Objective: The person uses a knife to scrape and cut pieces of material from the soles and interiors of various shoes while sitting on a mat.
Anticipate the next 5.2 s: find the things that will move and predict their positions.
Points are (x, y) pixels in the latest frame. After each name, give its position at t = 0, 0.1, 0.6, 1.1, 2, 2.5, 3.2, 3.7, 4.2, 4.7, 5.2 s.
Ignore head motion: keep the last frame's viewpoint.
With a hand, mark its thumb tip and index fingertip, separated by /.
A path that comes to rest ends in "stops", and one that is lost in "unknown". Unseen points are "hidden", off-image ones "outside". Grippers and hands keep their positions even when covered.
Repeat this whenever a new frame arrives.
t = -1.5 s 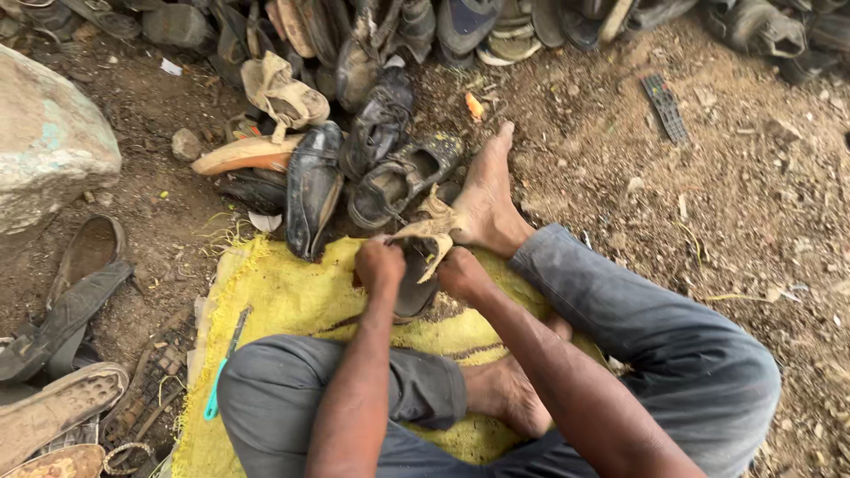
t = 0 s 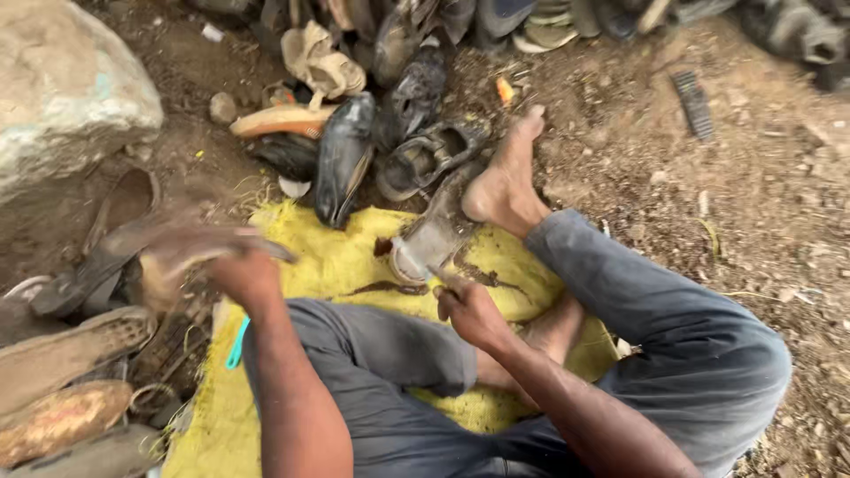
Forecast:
yellow-handled knife: (440, 283) (446, 269) (481, 268) (505, 244) (461, 278) (478, 240) (471, 268) (466, 252) (460, 277) (477, 291) (505, 264)
worn shoe sole with honeycomb heel: (436, 231) (436, 231) (457, 244) (488, 233) (428, 211) (443, 213) (435, 217) (432, 205) (433, 214) (438, 220) (441, 217)
tan and brown leather shoe upper: (186, 252) (263, 217) (429, 246) (429, 246) (429, 246) (429, 246) (429, 246) (429, 246) (429, 246) (429, 246) hidden
left hand: (218, 231)/(185, 243) (322, 235)/(298, 248) (430, 256)/(422, 263) (448, 239)/(431, 222) (385, 212)/(387, 218) (389, 197)/(389, 217) (372, 200)/(372, 233) (367, 199)/(379, 232) (367, 207)/(380, 234) (370, 210)/(383, 231) (446, 266)/(443, 235)
right hand: (445, 296)/(439, 280) (459, 291)/(457, 266) (488, 285)/(489, 264) (510, 263)/(508, 245) (475, 315)/(473, 281) (490, 260)/(490, 228) (484, 306)/(484, 272) (466, 281)/(473, 252) (460, 301)/(470, 274) (477, 313)/(482, 284) (504, 282)/(509, 254)

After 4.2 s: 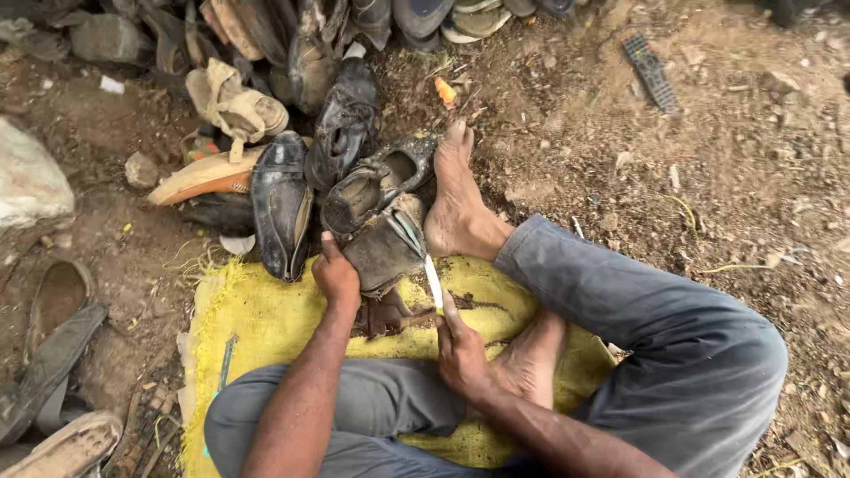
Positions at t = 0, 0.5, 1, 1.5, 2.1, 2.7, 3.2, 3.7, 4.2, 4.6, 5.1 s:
yellow-handled knife: (437, 297) (450, 323) (480, 281) (489, 268) (492, 264) (471, 284) (465, 297) (460, 312) (452, 304) (472, 337) (501, 360)
worn shoe sole with honeycomb heel: (392, 244) (397, 248) (379, 257) (411, 255) (419, 258) (417, 260) (419, 260) (424, 264) (417, 264) (432, 271) (431, 267)
left hand: (328, 235)/(350, 258) (331, 238)/(351, 255) (420, 288)/(411, 257) (448, 277)/(416, 238) (435, 268)/(422, 265) (436, 272)/(424, 280) (436, 269)/(430, 278) (430, 271)/(425, 278) (426, 266)/(424, 274) (412, 261)/(421, 269) (433, 257)/(433, 263)
right hand: (441, 323)/(447, 292) (454, 347)/(455, 316) (481, 301)/(483, 269) (496, 303)/(497, 268) (496, 291)/(497, 259) (476, 300)/(475, 273) (470, 318)/(467, 291) (466, 338)/(463, 313) (463, 337)/(461, 303) (486, 375)/(481, 343) (509, 397)/(506, 356)

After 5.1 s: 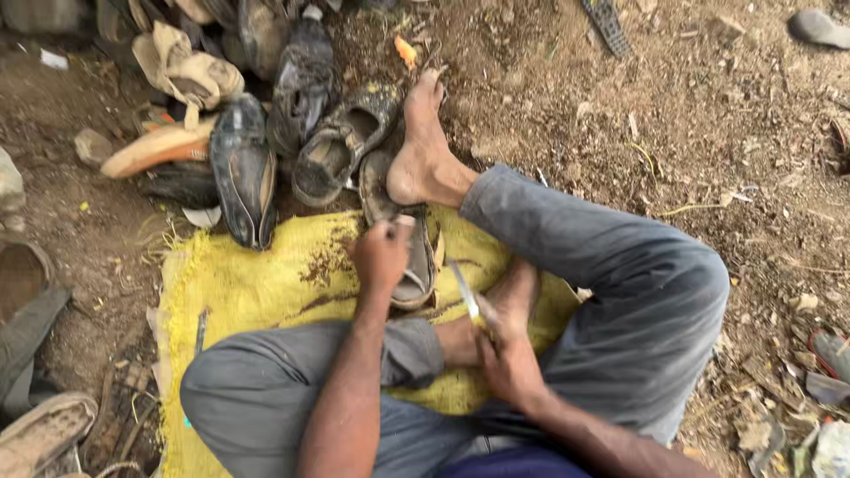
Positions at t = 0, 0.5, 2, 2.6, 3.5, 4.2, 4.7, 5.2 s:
yellow-handled knife: (471, 305) (449, 237) (440, 251) (440, 267) (432, 252) (418, 218) (429, 283) (422, 286)
left hand: (400, 215)/(401, 222) (419, 235)/(396, 222) (408, 241)/(406, 229) (393, 233)/(393, 232) (400, 234)/(391, 242) (416, 234)/(396, 229) (389, 224)/(385, 246) (393, 233)/(390, 253)
right hand: (481, 339)/(476, 302) (460, 261)/(457, 238) (464, 272)/(459, 260) (453, 287)/(446, 268) (432, 262)/(430, 262) (443, 224)/(433, 222) (449, 308)/(438, 284) (426, 297)/(433, 297)

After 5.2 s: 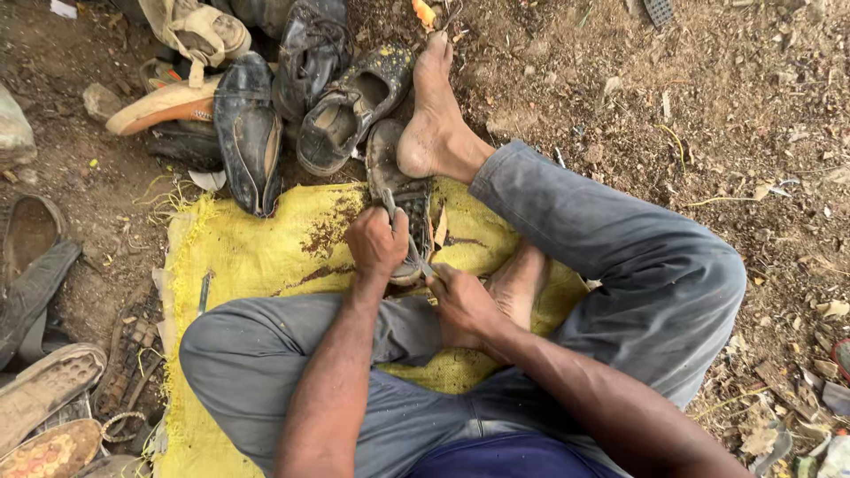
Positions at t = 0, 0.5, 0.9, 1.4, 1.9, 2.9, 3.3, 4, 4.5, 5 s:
yellow-handled knife: (425, 268) (455, 294) (457, 306) (456, 300) (474, 271) (389, 214) (399, 243) (417, 249) (420, 261) (444, 275)
grey-green heel insole piece: (402, 239) (419, 226) (417, 227) (388, 235) (379, 254) (347, 260) stops
dark fabric shoe piece: hidden hidden hidden (411, 283) (411, 283) (416, 277) (418, 284) (415, 283) (437, 304) (439, 303)
left hand: (399, 211)/(394, 231) (417, 204)/(416, 223) (411, 208)/(423, 218) (377, 240)/(364, 220) (389, 241)/(376, 240) (399, 245)/(392, 251) (403, 251)/(396, 269) (435, 285)/(402, 274) (431, 289)/(416, 303) (435, 307)/(427, 318)
right hand: (428, 279)/(436, 279) (459, 308)/(462, 303) (458, 330)/(459, 309) (461, 328)/(463, 310) (474, 293)/(474, 263) (414, 227)/(402, 209) (433, 260)/(416, 243) (451, 264)/(433, 245) (450, 274)/(437, 256) (482, 287)/(446, 261)

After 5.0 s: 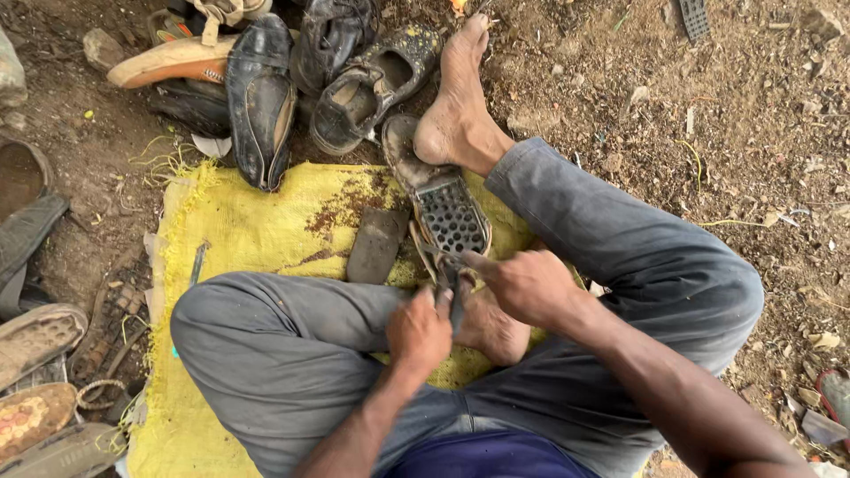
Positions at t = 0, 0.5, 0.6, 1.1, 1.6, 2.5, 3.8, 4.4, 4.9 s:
yellow-handled knife: (461, 267) (473, 269) (457, 270) (507, 259) (497, 248) (456, 240) (449, 241) (495, 222) (539, 203)
tan and brown leather shoe upper: (432, 259) (432, 270) (432, 275) (434, 280) (448, 312) (439, 270) (419, 265) (416, 269) (459, 301)
dark fabric shoe piece: (452, 295) (454, 304) (460, 309) (453, 308) (422, 341) (417, 332) hidden hidden (354, 250)
left hand: (447, 298)/(437, 309) (460, 311)/(452, 324) (461, 321)/(455, 326) (460, 316)/(446, 335) (457, 283)/(436, 286) (413, 225)/(411, 225) (452, 282)/(443, 294) (447, 298)/(434, 306) (494, 194)/(473, 199)
right hand: (498, 282)/(463, 253) (521, 296)/(485, 261) (498, 293)/(463, 259) (534, 286)/(529, 283) (514, 270)/(509, 244) (474, 257)/(466, 233) (484, 236)/(445, 234) (556, 243)/(509, 225) (550, 232)/(549, 203)

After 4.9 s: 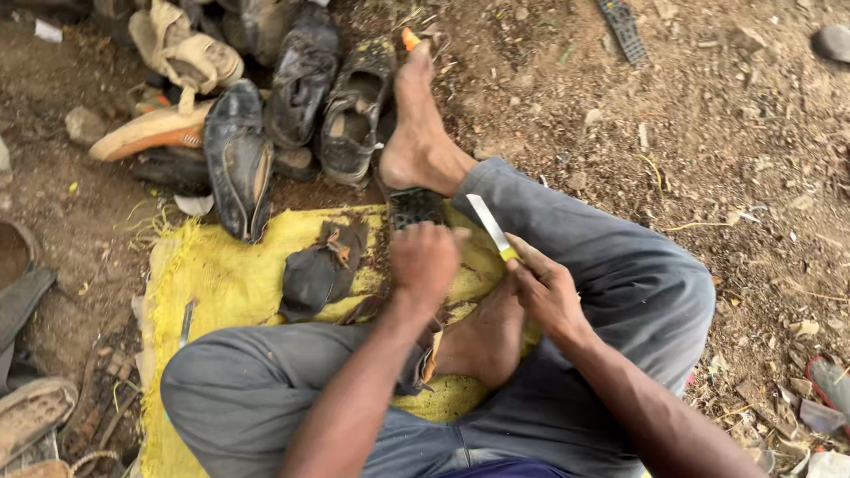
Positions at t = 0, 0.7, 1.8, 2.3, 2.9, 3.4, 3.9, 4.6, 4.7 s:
yellow-handled knife: (498, 239) (487, 249) (511, 249) (492, 261) (532, 271) (483, 265) (437, 252) (453, 299) (448, 288)
worn shoe sole with honeycomb heel: (413, 199) (411, 216) (319, 257) (349, 258) (413, 228) (407, 239) (410, 243) stops
left hand: (458, 233)/(439, 240) (409, 242)/(369, 239) (388, 259)/(325, 233) (391, 261)/(371, 247) (430, 242)/(432, 244) (418, 253)/(413, 243) stops
right hand: (511, 265)/(508, 238) (499, 276)/(494, 248) (525, 280)/(522, 247) (507, 289)/(500, 255) (551, 312)/(548, 272) (497, 285)/(489, 277) (449, 278)/(440, 251) (474, 315)/(468, 296) (464, 298)/(456, 279)

